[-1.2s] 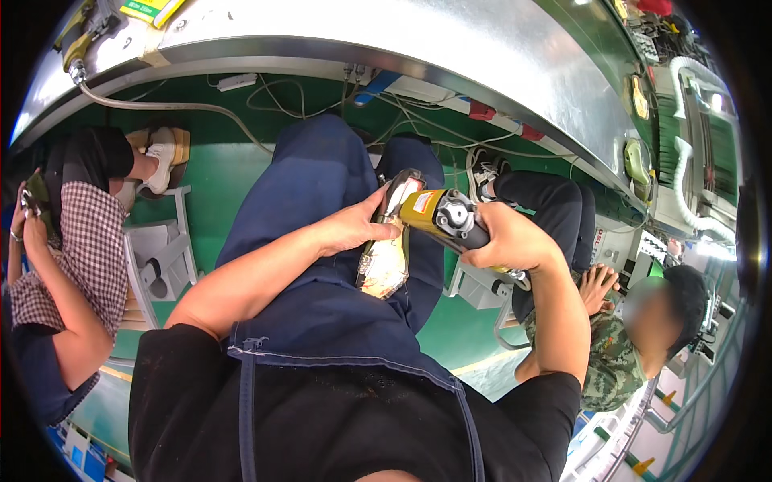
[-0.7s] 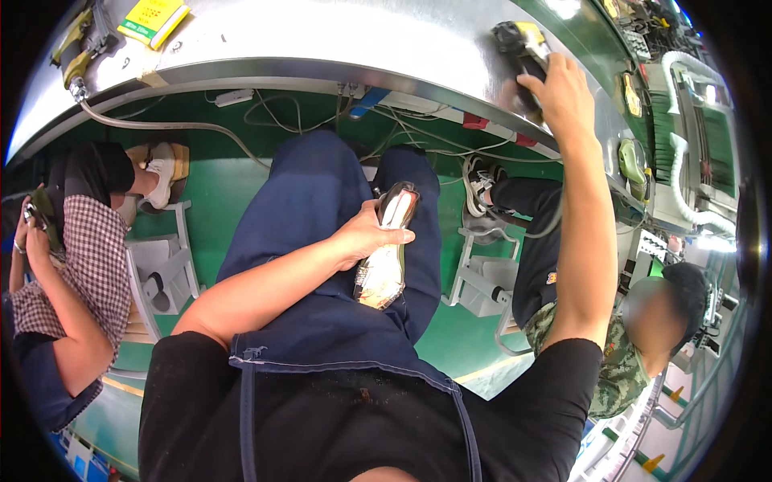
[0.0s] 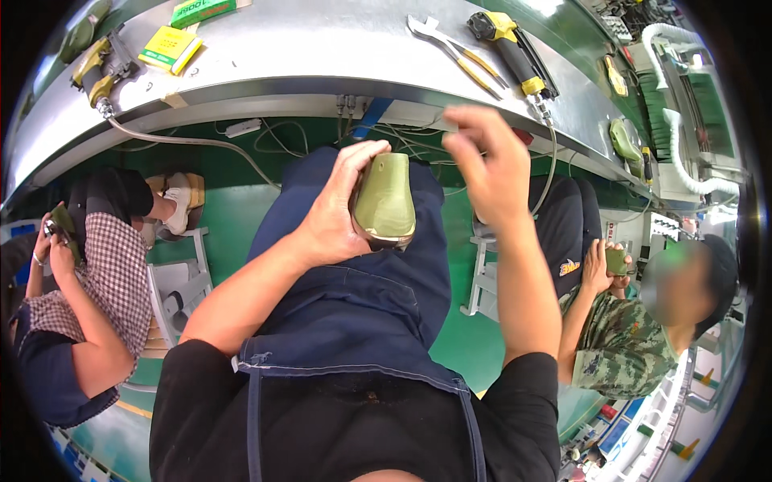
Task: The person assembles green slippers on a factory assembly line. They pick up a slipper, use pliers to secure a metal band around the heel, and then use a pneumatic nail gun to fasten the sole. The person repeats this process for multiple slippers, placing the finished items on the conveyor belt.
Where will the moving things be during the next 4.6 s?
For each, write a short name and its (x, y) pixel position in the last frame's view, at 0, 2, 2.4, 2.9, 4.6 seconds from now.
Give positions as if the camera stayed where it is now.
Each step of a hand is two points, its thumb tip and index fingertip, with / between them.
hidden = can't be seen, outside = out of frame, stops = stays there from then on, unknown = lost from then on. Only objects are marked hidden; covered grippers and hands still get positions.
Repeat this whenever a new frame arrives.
green slipper on a last with glitter strap: (385, 202) (365, 255) (364, 258) (360, 249) (449, 1)
left hand: (396, 237)/(385, 144) (362, 246)/(368, 211) (370, 248)/(368, 210) (375, 277)/(362, 203) outside
right hand: (447, 142)/(451, 118) (375, 251)/(382, 196) (378, 240)/(372, 202) (401, 219)/(387, 180) (451, 32)/(473, 24)

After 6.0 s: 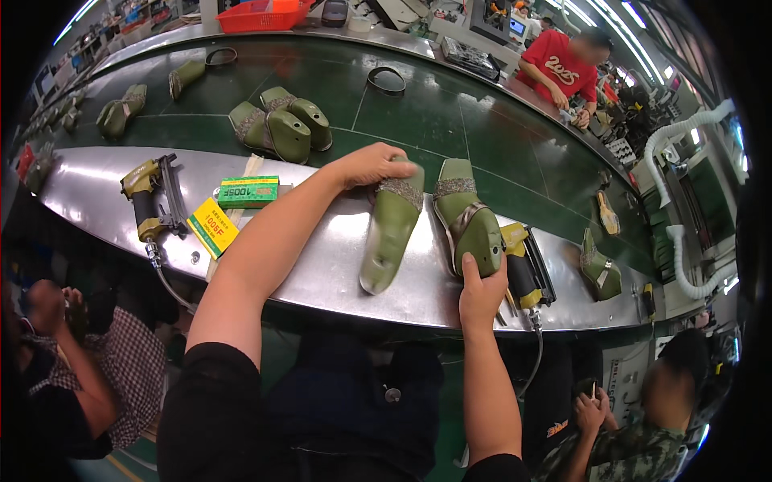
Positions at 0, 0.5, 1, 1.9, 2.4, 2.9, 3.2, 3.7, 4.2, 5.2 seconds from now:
green slipper on a last with glitter strap: (467, 221) (467, 224) (471, 231) (473, 224) (473, 291) stops
green slipper on a last with glitter strap: (392, 224) (396, 228) (396, 228) (396, 228) (396, 228) (394, 234) (397, 221) (419, 407) (382, 426) (382, 421)
metallic heel band: (386, 81) (386, 81) (378, 83) (425, 199) (394, 268) (388, 294) (392, 263) (430, 462) (408, 408) (417, 389)
left hand: (415, 161)/(407, 167) (387, 119)/(385, 103) (378, 103)/(392, 97) (381, 174)/(379, 175) (358, 213)/(368, 220) (415, 225)/(414, 228) (414, 212)/(422, 210) (391, 425)/(440, 373) (403, 430)/(396, 421) (403, 376)/(405, 376)
right hand: (470, 254)/(482, 241) (467, 263)/(486, 247) (467, 273)/(489, 254) (465, 267)/(500, 242) (387, 283)/(385, 274) (369, 296)/(390, 272) (360, 256)/(427, 216) (462, 418)/(432, 398) (407, 399)/(403, 403) (412, 392)/(415, 377)

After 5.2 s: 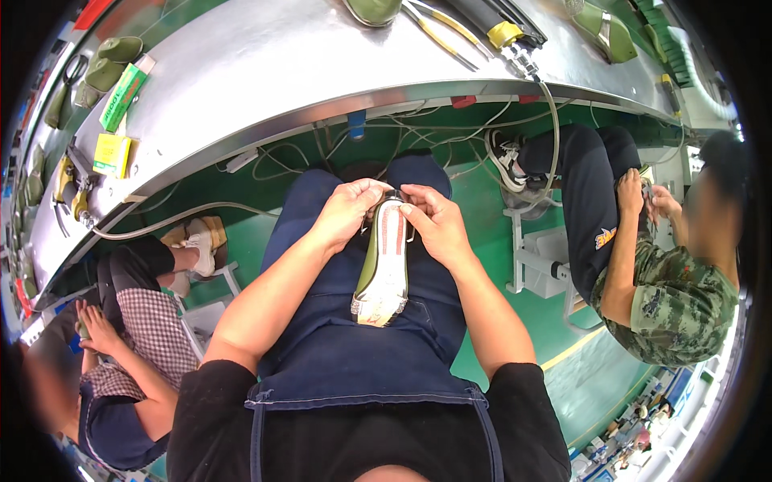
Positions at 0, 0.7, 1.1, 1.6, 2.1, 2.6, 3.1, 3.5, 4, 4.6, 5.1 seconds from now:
yellow-handled pliers: (442, 28) (442, 28) (442, 28) (442, 28) (442, 28) (442, 28) (442, 28) (442, 28) (433, 30) (461, 251) (445, 263)
left hand: (384, 191)/(390, 191) (388, 208)/(392, 192) (387, 211)/(390, 193) (389, 202)/(388, 193) (388, 204)/(390, 193) (393, 258)/(382, 227) (400, 278)/(392, 247) stops
right hand: (403, 208)/(403, 188) (411, 205)/(407, 193) (409, 211)/(404, 197) (408, 209)/(403, 198) (400, 203)/(400, 201) (391, 238)/(392, 229) (383, 254)/(377, 251) (389, 257)/(390, 257) (419, 33)/(434, 3) (456, 246)/(457, 243) (461, 282)/(460, 272)

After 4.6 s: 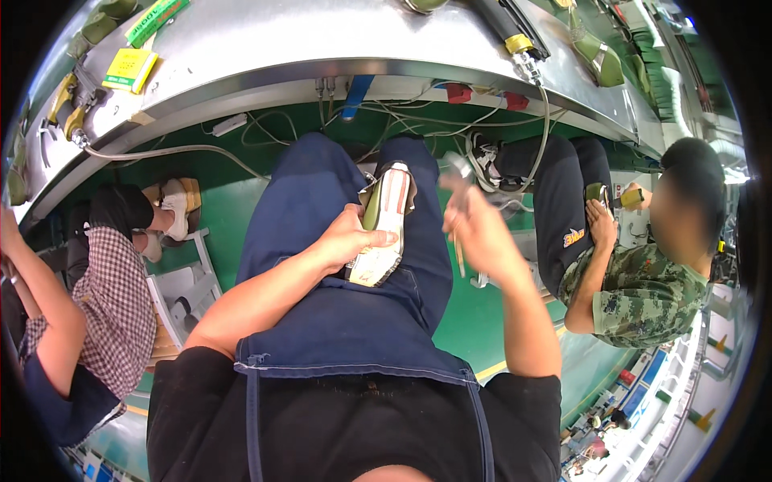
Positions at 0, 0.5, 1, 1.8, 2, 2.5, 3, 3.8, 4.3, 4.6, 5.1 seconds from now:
yellow-handled pliers: (458, 211) (434, 230) (431, 230) (428, 232) (427, 228) (419, 223) (421, 216) (419, 185) (415, 199) (416, 198) (416, 208)
left hand: (395, 236)/(385, 218) (394, 234)/(384, 217) (395, 234)/(380, 215) (397, 231)/(375, 210) (398, 230)/(375, 208) (406, 183)/(383, 215) (405, 196)/(385, 211) (407, 198)/(382, 212) (407, 211)/(385, 216) (401, 221)/(379, 219) (401, 223)/(376, 192)
right hand: (453, 207)/(453, 206) (448, 249)/(447, 241) (443, 247)/(444, 240) (433, 245)/(440, 242) (438, 245)/(443, 239) (440, 240)/(444, 226) (437, 232)/(439, 214) (422, 205)/(424, 153) (416, 222)/(414, 169) (418, 221)/(416, 171) (422, 225)/(420, 196)

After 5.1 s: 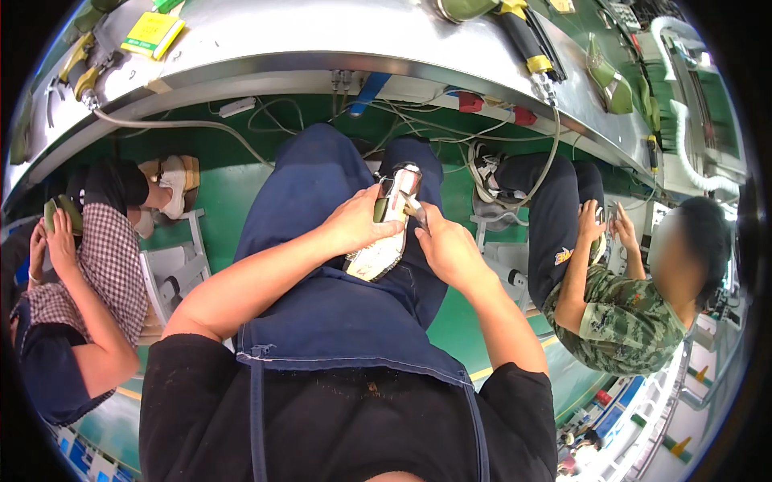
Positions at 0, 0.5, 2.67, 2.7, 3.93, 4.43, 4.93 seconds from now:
yellow and black pneumatic nail gun: (530, 39) (530, 39) (530, 39) (530, 39) (475, 219) (462, 225) (445, 207)
yellow-handled pliers: (419, 216) (421, 211) (422, 227) (428, 226) hidden hidden (489, 253)
left hand: (402, 228)/(380, 194) (396, 227)/(376, 184) (402, 200)/(404, 204) (402, 201)/(403, 205) (398, 203)/(387, 202) (403, 203)/(390, 202) (406, 213)/(395, 204)
right hand: (423, 232)/(423, 204) (429, 229)/(435, 219) (443, 239)/(445, 232) (450, 234)/(452, 225) (483, 249)/(481, 231) (471, 257)/(470, 242) (460, 245)/(459, 231)

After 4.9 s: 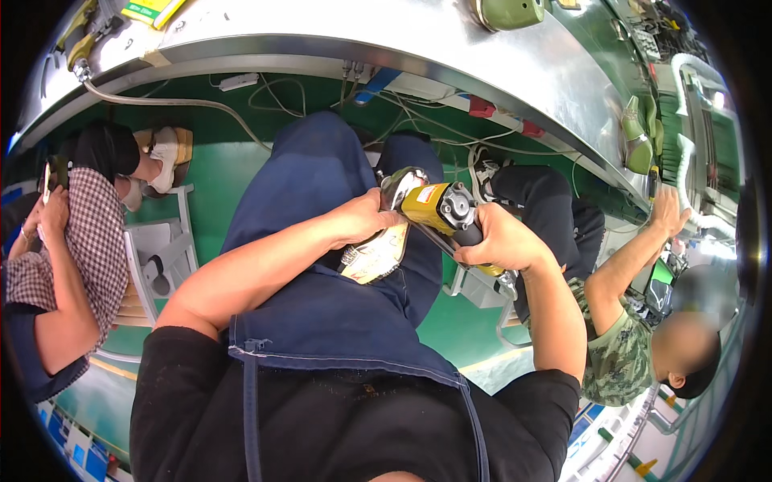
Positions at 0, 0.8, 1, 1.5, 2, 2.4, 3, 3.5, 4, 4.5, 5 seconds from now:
yellow and black pneumatic nail gun: (449, 217) (556, 165) (581, 105) (569, 56) (569, 74) stops
yellow-handled pliers: (487, 269) (520, 156) (525, 130) (532, 74) (539, 73) stops
green slipper on a last with glitter strap: (381, 231) (385, 228) (383, 227) (379, 229) (388, 220) (401, 212) (401, 247) (402, 246) (378, 249) (361, 243) (359, 234)
metallic heel band: (404, 178) (406, 182) (404, 180) (403, 182) (409, 187) (397, 264) (390, 299) (393, 296) (392, 242) (377, 214) (379, 207)
left hand: (407, 217)/(394, 205) (406, 236)/(393, 207) (409, 223)/(406, 216) (408, 222)/(404, 220) (407, 236)/(402, 189) (396, 239)/(414, 144) (397, 249)/(440, 185) (397, 251)/(441, 182) (378, 277)/(397, 207) (377, 268)/(384, 206) (363, 227)/(376, 188)
right hand: (461, 258)/(460, 243) (540, 195)/(547, 174) (562, 107)/(587, 93) (530, 51)/(550, 54) (510, 112)/(517, 94) (414, 280)/(438, 264) (391, 303)/(415, 308) (394, 300)/(418, 305) (407, 260)/(419, 254) (388, 222)/(404, 218) (347, 252)/(378, 194)

